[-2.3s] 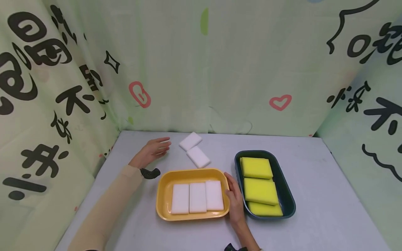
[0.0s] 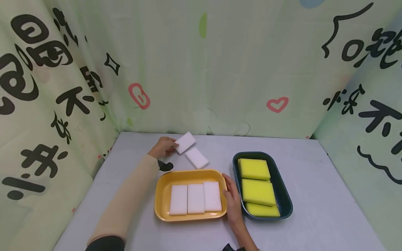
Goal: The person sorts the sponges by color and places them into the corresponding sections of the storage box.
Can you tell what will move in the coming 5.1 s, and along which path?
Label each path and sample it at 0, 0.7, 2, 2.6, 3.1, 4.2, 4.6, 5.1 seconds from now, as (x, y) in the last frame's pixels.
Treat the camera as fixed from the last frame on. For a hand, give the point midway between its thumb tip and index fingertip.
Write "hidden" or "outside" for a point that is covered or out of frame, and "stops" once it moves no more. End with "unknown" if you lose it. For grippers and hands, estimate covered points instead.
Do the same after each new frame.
white rectangular sponge: (185, 142) (181, 143) (187, 182) (188, 186) stops
left hand: (184, 143) (178, 141) (183, 176) (184, 180) (186, 181) (183, 174) (183, 170) (181, 156)

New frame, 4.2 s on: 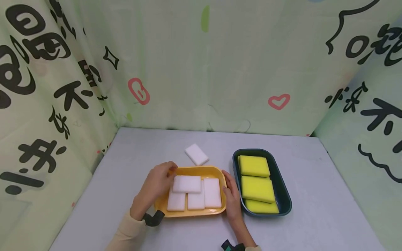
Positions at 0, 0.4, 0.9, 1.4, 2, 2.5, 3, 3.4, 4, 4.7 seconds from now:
white rectangular sponge: (197, 154) (197, 154) (197, 154) (197, 154) (197, 154) (197, 156) (195, 156) (190, 152) (183, 150) (182, 174)
left hand: (183, 171) (182, 167) (181, 152) (189, 149) (197, 151) (201, 154) (198, 154) (193, 150) (185, 151) (184, 175)

